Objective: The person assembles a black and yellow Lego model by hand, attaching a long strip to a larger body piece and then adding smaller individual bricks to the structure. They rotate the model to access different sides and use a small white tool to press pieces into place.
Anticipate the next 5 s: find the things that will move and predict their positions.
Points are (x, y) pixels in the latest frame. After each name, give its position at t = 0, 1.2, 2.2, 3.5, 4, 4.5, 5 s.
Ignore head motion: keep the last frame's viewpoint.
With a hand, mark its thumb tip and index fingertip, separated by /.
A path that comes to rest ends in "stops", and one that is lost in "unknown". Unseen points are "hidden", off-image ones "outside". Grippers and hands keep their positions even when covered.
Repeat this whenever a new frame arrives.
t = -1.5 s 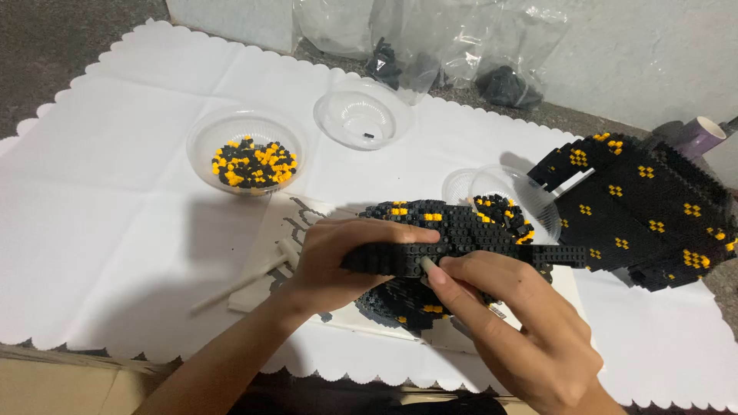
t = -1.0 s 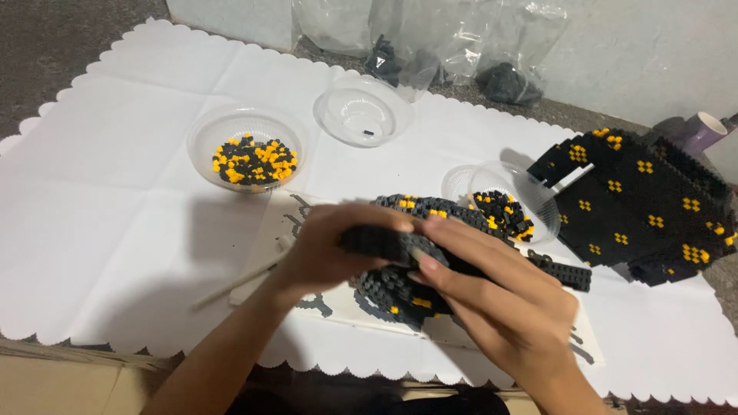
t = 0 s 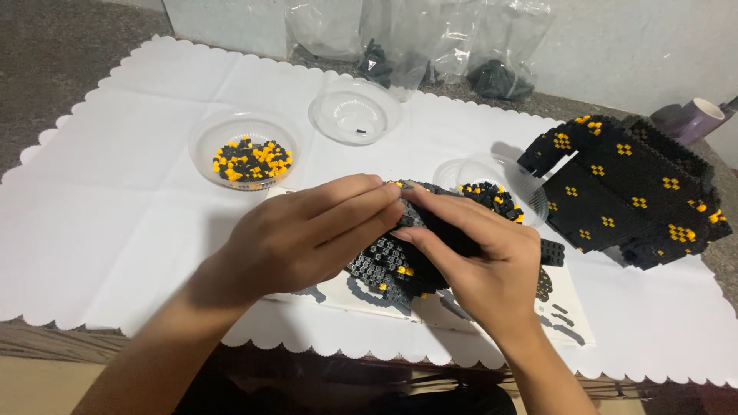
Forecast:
black and yellow brick bear head: (413, 246) (430, 250) (424, 251) (417, 245) (403, 245) (404, 245) (408, 242)
left hand: (372, 225)/(395, 207) (370, 241)/(381, 228) (364, 339)/(379, 298) (385, 335)/(395, 286) (367, 356)/(390, 296) (356, 372)/(395, 295) (385, 365)/(396, 288)
right hand: (402, 233)/(415, 192) (399, 256)/(404, 219) (408, 303)/(401, 276) (410, 297)/(413, 259) (399, 307)/(406, 264) (403, 307)/(408, 266) (407, 303)/(407, 265)

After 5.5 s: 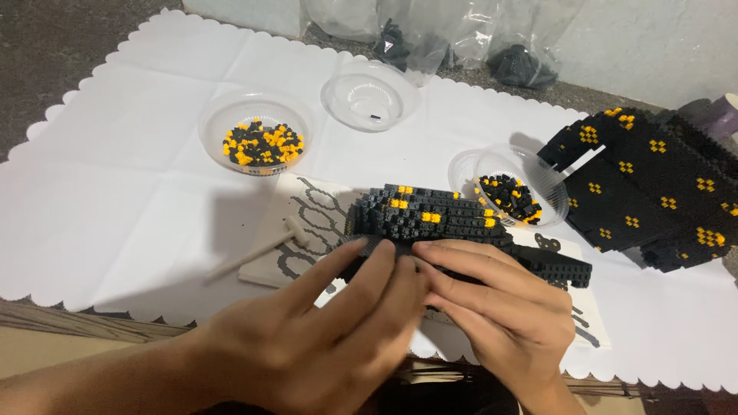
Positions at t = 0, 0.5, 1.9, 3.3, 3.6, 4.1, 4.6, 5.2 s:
black and yellow brick bear head: (429, 236) (430, 239) (423, 240) (405, 216) (404, 209) (412, 210) stops
left hand: (399, 368)/(422, 296) (399, 382)/(414, 327) (386, 394)/(409, 323) (384, 136)/(385, 141) (370, 139)/(386, 131) (371, 136)/(388, 134) (389, 105)/(402, 100) (387, 116)/(397, 106)
right hand: (425, 302)/(425, 284) (418, 306)/(420, 266) (417, 301)/(414, 267) (384, 161)/(391, 123) (378, 155)/(383, 122) (383, 149)/(388, 114) (396, 191)/(402, 155) (385, 166)/(376, 101)

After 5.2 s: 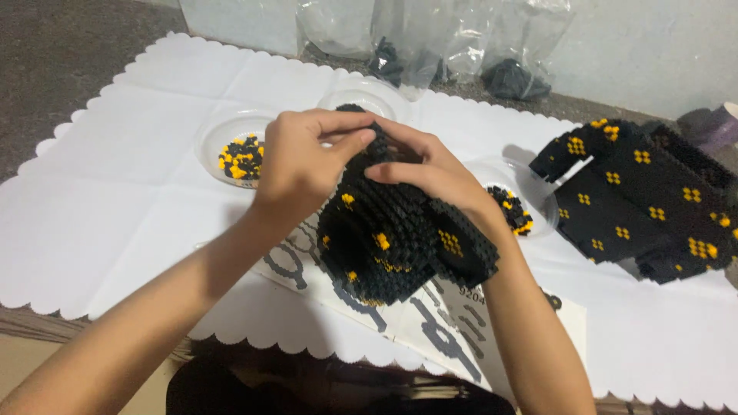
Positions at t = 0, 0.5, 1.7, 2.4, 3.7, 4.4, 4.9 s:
black and yellow brick bear head: (386, 225) (399, 212) (410, 245) (406, 245) stops
left hand: (361, 130)/(371, 121) (412, 132)/(416, 115) (415, 201)/(420, 176) (413, 206)/(417, 184) (420, 194)/(420, 176) (416, 192)/(415, 177) (420, 190)/(422, 177)
right hand: (359, 178)/(355, 116) (396, 180)/(422, 91) (392, 207)/(417, 116) (390, 207)/(418, 117) (393, 207)/(424, 117) (390, 202)/(424, 117) (395, 202)/(430, 117)

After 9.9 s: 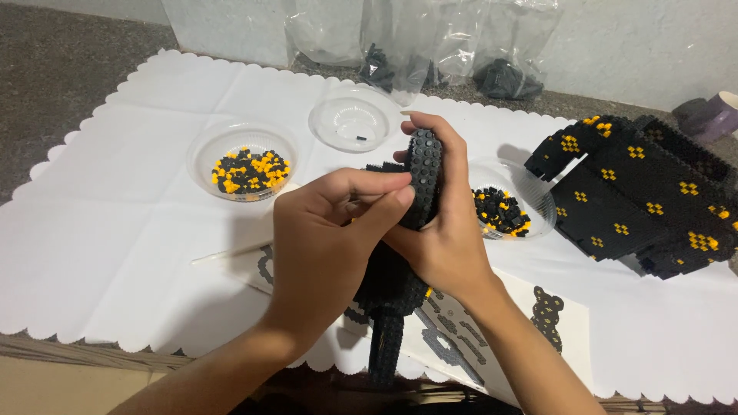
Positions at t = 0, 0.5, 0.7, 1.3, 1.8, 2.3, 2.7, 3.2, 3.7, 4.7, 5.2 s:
black and yellow brick bear head: (392, 256) (398, 240) (397, 223) (383, 221) (357, 220) (358, 234) (351, 240) (351, 242) (353, 241) stops
small white plastic hammer: (238, 250) (238, 250) (238, 250) (238, 250) (238, 250) (238, 250) (245, 272) (212, 161) (206, 131) (277, 168) (283, 167)
white paper instruction sheet: (427, 316) (427, 316) (427, 316) (407, 288) (412, 281) (424, 282) stops
left hand: (403, 192)/(405, 177) (397, 169)/(397, 134) (345, 230)/(352, 225) (438, 341)/(436, 297) (403, 335)/(404, 299) (358, 328)/(376, 332) (248, 281)/(245, 251) (186, 182)/(187, 223) (182, 167)/(211, 125) (221, 194)/(271, 181) (243, 185)/(280, 147)
right hand: (379, 214)/(414, 122) (376, 189)/(409, 98) (382, 169)/(407, 98) (359, 185)/(320, 107) (314, 184)/(293, 170) (317, 185)/(323, 178) (293, 192)/(299, 175) (301, 176)/(296, 157) (304, 178)/(296, 161) (307, 193)/(314, 181) (307, 191)/(319, 178)

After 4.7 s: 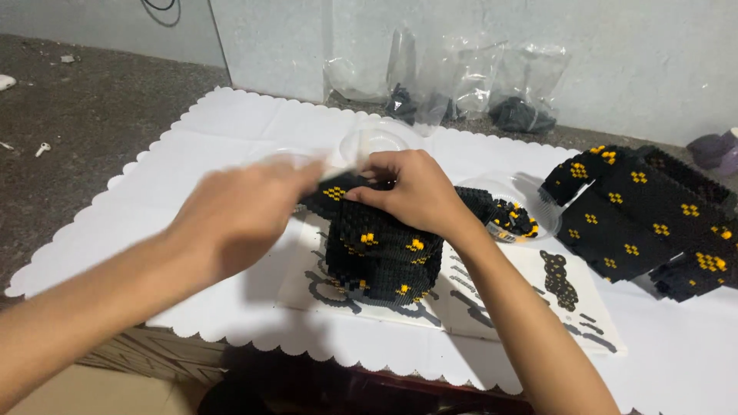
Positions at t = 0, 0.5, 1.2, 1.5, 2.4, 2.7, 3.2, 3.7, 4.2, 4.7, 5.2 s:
black and yellow brick bear head: (384, 240) (385, 239) (385, 242) (384, 241) (384, 242) (385, 239) (385, 239) (402, 235) (439, 235) (435, 229) (427, 232)
small white plastic hammer: (337, 168) (342, 168) (311, 115) (312, 113) (304, 124) (280, 145) hidden hidden hidden hidden hidden
left hand: (285, 192)/(320, 187) (303, 186)/(329, 160) (259, 183)/(305, 138) (271, 163)/(293, 118) (256, 171)/(284, 124) (249, 185)/(267, 146) (300, 249)/(281, 214) (367, 165)/(360, 162) (406, 179)/(390, 148) (395, 176)/(388, 154) (396, 174)/(387, 158)
right hand: (349, 198)/(354, 188) (348, 196)/(359, 186) (352, 199)/(346, 179) (351, 198)/(347, 180) (351, 199)/(345, 181) (357, 195)/(350, 157) (473, 238)/(467, 205) (484, 222)/(472, 240) (523, 208)/(507, 230) (502, 210)/(496, 212) (501, 218)/(507, 194)

